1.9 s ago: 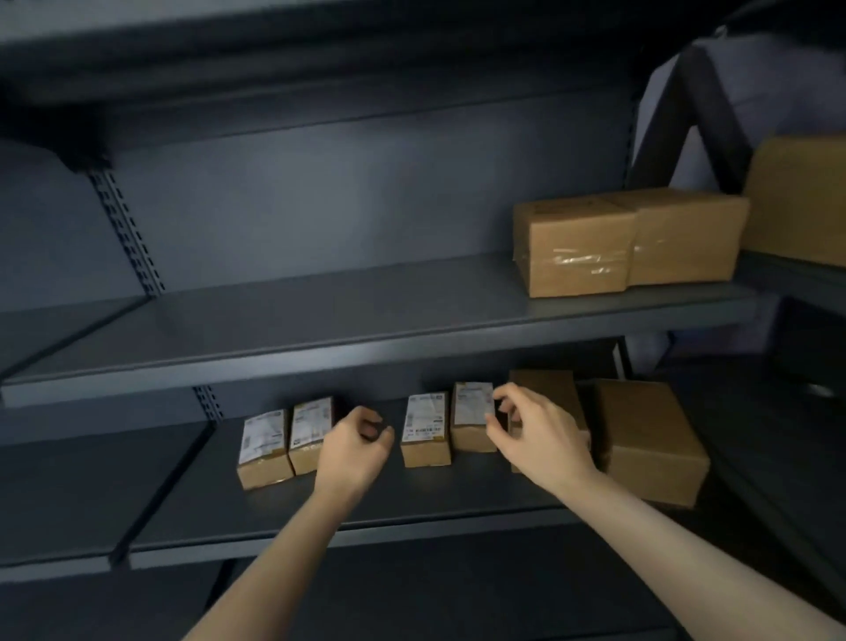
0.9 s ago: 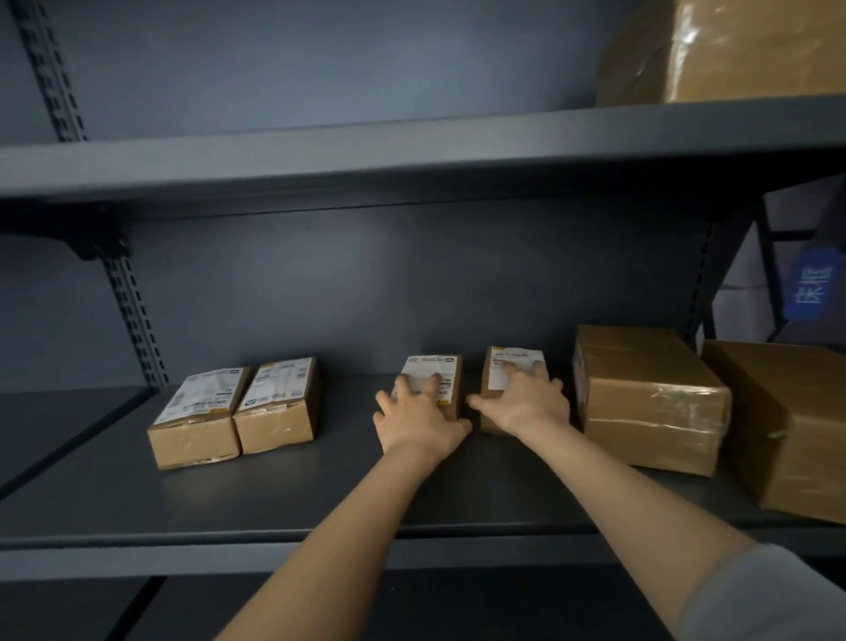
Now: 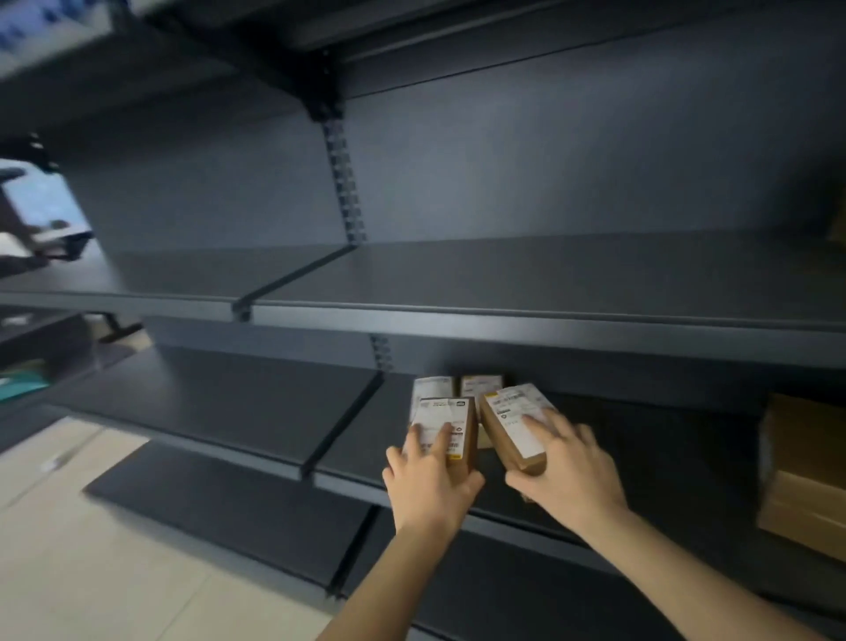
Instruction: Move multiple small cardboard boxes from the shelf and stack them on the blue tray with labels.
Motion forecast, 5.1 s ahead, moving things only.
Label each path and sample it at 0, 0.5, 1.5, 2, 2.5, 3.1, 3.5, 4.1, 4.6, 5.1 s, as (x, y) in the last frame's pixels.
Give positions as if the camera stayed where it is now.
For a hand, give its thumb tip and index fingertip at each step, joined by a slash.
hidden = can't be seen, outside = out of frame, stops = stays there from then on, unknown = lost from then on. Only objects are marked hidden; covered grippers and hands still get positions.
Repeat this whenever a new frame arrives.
small cardboard box with white label: (444, 434) (154, 409) outside outside outside outside outside outside outside outside
small cardboard box with white label: (520, 424) (258, 387) outside outside outside outside outside outside outside outside
left hand: (478, 466)/(449, 416) (206, 441)/(172, 396) outside outside outside outside outside outside outside outside
right hand: (501, 462)/(520, 400) (226, 432)/(259, 358) outside outside outside outside outside outside outside outside

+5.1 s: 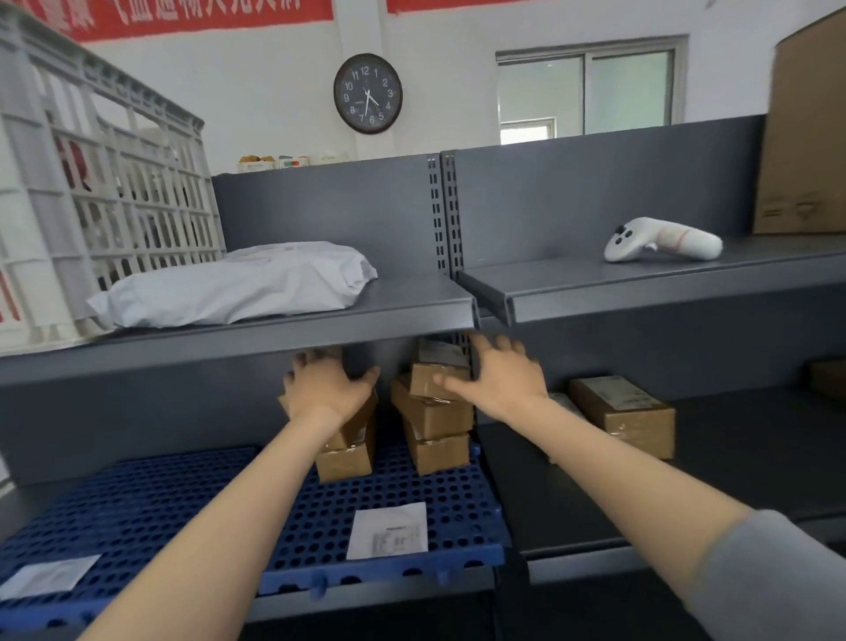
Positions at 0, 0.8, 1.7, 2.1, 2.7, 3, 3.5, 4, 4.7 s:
left hand: (376, 364)/(342, 345) (680, 381)/(618, 342) outside outside outside outside outside outside outside
right hand: (436, 374)/(473, 328) (790, 396)/(814, 347) outside outside outside outside outside outside outside

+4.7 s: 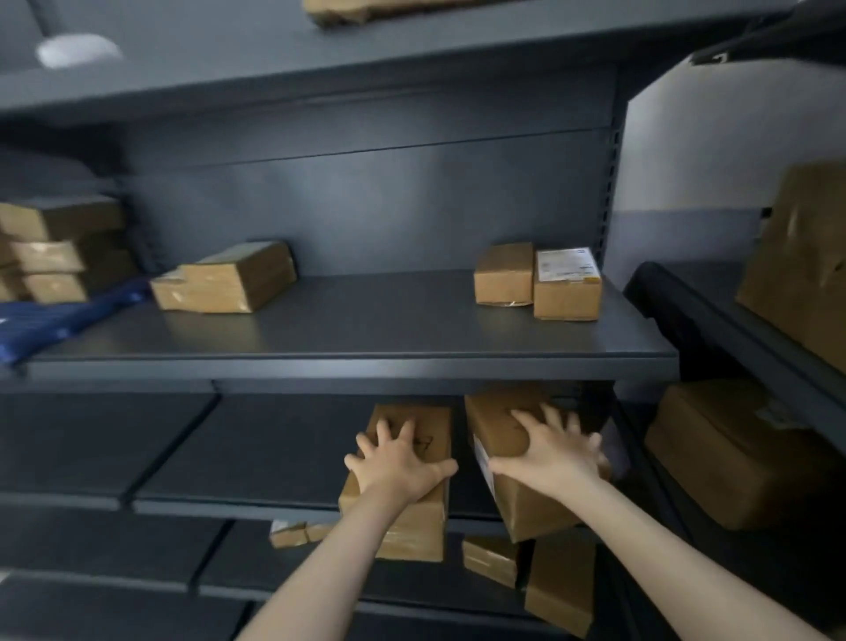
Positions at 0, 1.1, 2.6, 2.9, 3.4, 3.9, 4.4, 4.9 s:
taped brown cardboard box with black marking: (400, 484) outside outside outside outside outside outside outside
brown cardboard box with side label: (526, 461) outside outside outside outside outside outside outside
left hand: (453, 459)/(411, 417) outside outside outside outside outside outside outside
right hand: (487, 456)/(511, 403) outside outside outside outside outside outside outside

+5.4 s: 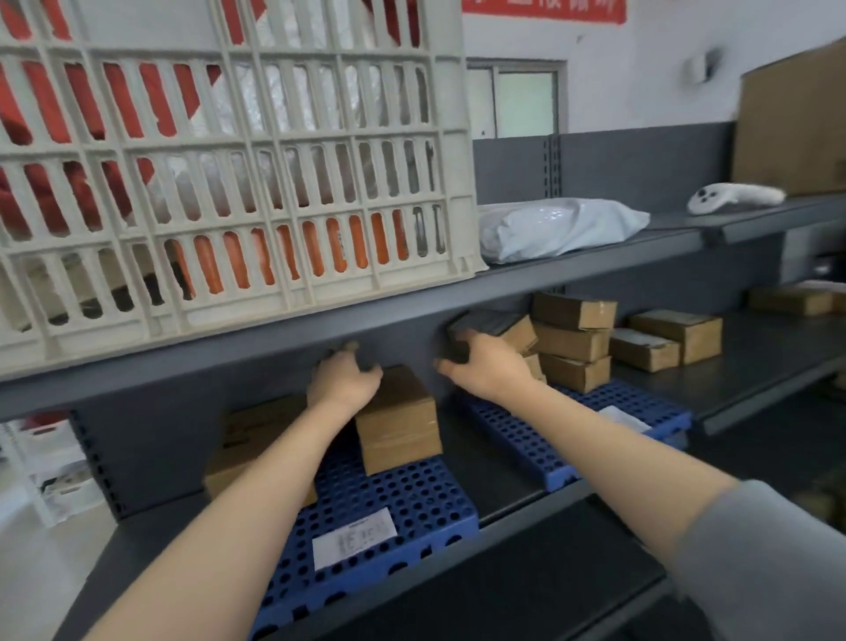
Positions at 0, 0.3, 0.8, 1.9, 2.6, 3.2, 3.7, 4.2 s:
left hand: (378, 362)/(357, 342) (478, 352)/(458, 333) (732, 354)/(696, 333) outside outside outside outside (830, 486)/(790, 471)
right hand: (436, 359)/(456, 337) (546, 339)/(565, 313) outside outside outside outside outside outside/(845, 477)

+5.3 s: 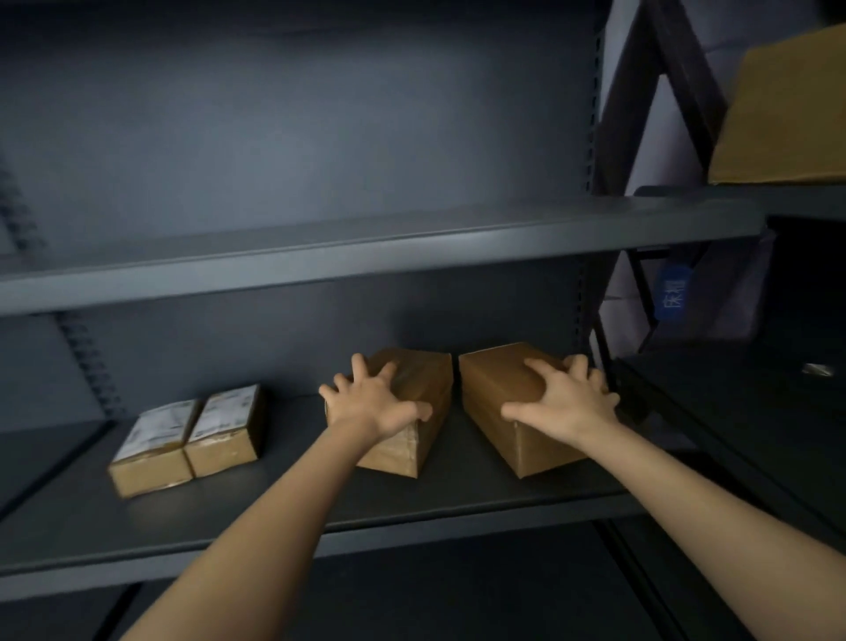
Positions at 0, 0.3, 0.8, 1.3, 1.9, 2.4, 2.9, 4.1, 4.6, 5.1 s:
brown cardboard box with clear tape: (398, 410) (293, 424) (12, 473) outside hidden hidden hidden outside outside outside
plain brown cardboard box: (525, 406) (426, 391) (224, 399) outside hidden hidden hidden outside outside outside
left hand: (428, 405)/(396, 359) (316, 412)/(285, 378) (31, 440)/(10, 421) outside unknown
right hand: (502, 406)/(529, 355) (402, 404)/(429, 345) (163, 407)/(213, 336) outside unknown

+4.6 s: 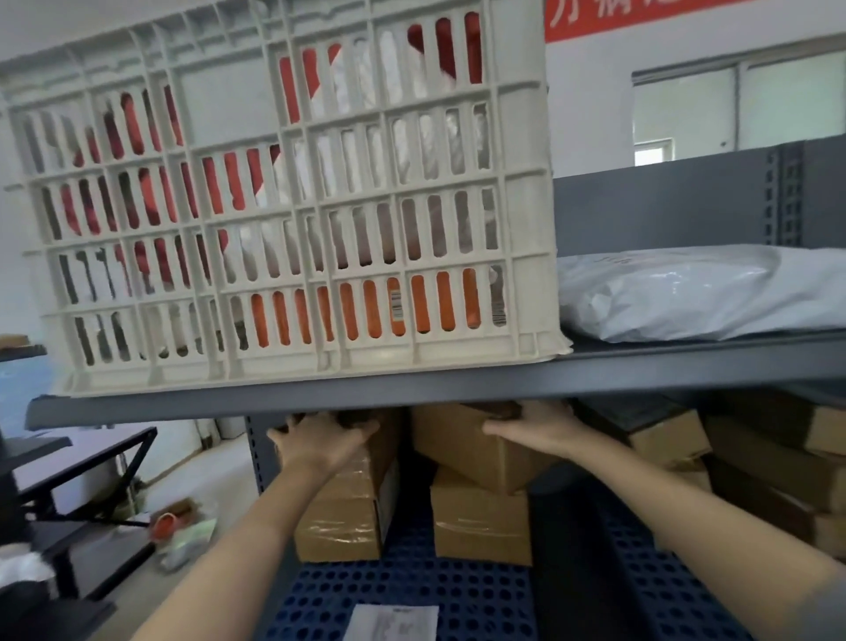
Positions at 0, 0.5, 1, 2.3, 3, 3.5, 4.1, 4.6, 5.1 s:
brown cardboard box with clear tape: (354, 452) (327, 452) (307, 456) (345, 456) (352, 456) (351, 455) (338, 443) stops
left hand: (381, 413)/(341, 403) (328, 405)/(316, 396) (227, 430)/(229, 427) (316, 428)/(334, 446) (322, 425)/(341, 440) (324, 423)/(341, 442) (273, 449)/(280, 447) (348, 476)/(361, 475) (496, 430)/(470, 394)
right hand: (473, 425)/(494, 396) (479, 430)/(512, 386) (388, 416)/(393, 404) (394, 419)/(361, 443) (401, 415)/(371, 433) (398, 422)/(370, 441) (386, 437)/(410, 433) (474, 473)/(478, 435) (597, 438)/(593, 403)

